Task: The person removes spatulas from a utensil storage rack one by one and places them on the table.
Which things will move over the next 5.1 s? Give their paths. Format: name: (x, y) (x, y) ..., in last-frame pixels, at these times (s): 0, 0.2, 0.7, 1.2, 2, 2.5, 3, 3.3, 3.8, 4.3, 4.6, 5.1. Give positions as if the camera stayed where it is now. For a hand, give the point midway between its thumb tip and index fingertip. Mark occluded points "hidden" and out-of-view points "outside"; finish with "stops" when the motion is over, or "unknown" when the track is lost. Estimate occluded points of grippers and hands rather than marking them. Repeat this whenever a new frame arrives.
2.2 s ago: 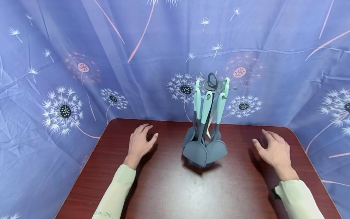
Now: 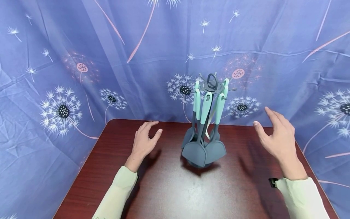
left hand: (162, 126) (163, 126) (165, 125) (169, 125) (174, 125) (177, 123) (180, 122) (182, 121) (185, 119) (188, 119) (189, 118) (191, 117)
right hand: (262, 115) (262, 114) (261, 112) (261, 107) (260, 99) (257, 94) (252, 89) (248, 86) (241, 84) (235, 84) (231, 83) (229, 83)

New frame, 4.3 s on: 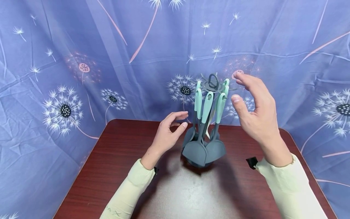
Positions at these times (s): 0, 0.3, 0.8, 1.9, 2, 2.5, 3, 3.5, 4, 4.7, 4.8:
left hand: (189, 118) (190, 118) (192, 117) (196, 115) (196, 115) (197, 115) (198, 114) (198, 114) (197, 113) (194, 111) (193, 111)
right hand: (235, 84) (232, 83) (230, 83) (230, 82) (229, 82) stops

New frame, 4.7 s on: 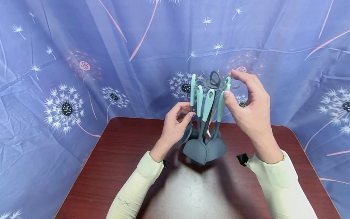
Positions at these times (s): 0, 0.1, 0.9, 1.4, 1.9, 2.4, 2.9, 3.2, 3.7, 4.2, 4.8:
gray spatula with mint handle: (192, 114) (192, 114) (186, 116) (184, 119) (179, 121) (175, 125) (174, 129) (174, 132) (174, 135) (173, 140) (173, 146)
left hand: (195, 109) (195, 109) (190, 108) (187, 109) (182, 110) (179, 114) (179, 119) (178, 121) (178, 125) (177, 128) (177, 134)

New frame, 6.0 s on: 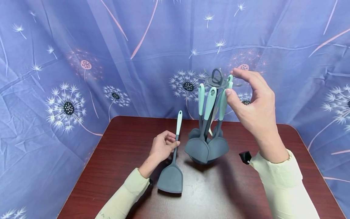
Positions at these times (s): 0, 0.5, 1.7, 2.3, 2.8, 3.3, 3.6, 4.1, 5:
gray spatula with mint handle: (175, 153) (175, 156) (176, 158) (175, 159) (176, 159) (176, 160) (176, 159) (176, 159) (176, 177)
left hand: (179, 141) (179, 142) (179, 146) (179, 147) (179, 148) (179, 148) (179, 148) (179, 149) (180, 142)

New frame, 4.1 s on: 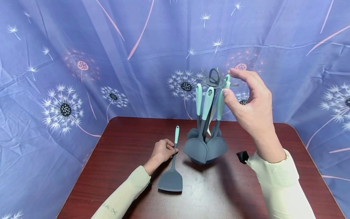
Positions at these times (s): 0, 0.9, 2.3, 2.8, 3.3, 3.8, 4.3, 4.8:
gray spatula with mint handle: (174, 160) (174, 180) stops
left hand: (177, 149) (178, 142) (191, 133) (196, 130) (201, 128) (204, 128) stops

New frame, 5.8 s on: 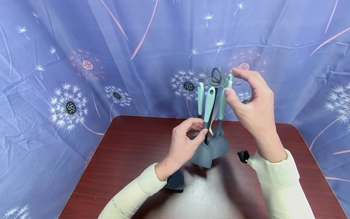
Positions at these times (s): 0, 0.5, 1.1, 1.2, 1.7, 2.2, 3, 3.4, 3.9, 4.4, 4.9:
gray spatula with mint handle: (205, 127) (204, 128) (203, 131) (202, 132) (195, 131) (181, 128) (165, 127) (160, 129) (157, 131) (155, 135) (155, 141)
left hand: (208, 127) (208, 128) (206, 131) (206, 131) (198, 131) (185, 127) (169, 125) (164, 125) (161, 126) (159, 128) (159, 132)

